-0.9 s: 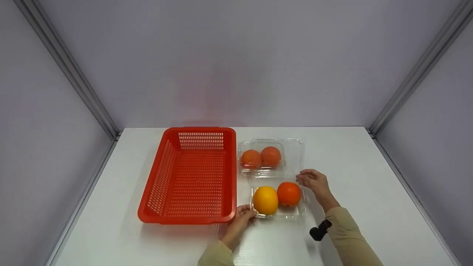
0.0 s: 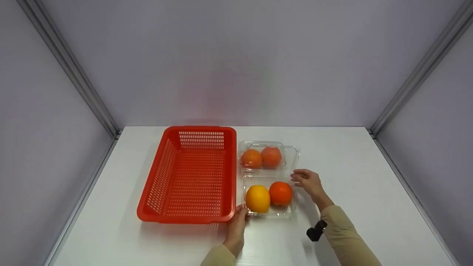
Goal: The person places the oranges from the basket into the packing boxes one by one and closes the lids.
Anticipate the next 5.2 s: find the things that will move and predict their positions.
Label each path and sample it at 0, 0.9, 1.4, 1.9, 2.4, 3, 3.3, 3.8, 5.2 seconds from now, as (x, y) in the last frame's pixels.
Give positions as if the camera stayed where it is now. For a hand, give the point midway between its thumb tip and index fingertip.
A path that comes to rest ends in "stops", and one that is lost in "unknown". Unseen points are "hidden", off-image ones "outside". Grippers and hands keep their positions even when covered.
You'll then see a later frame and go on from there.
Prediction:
right hand: (293, 172) (299, 153) (298, 150) (299, 156) (300, 166) (300, 172) (301, 175) (301, 180) (303, 189)

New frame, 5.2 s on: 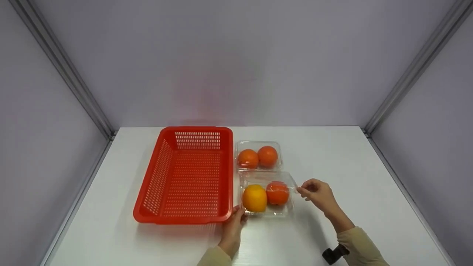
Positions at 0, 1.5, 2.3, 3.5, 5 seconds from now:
right hand: (299, 188) (295, 203) (294, 208) (292, 209) unknown

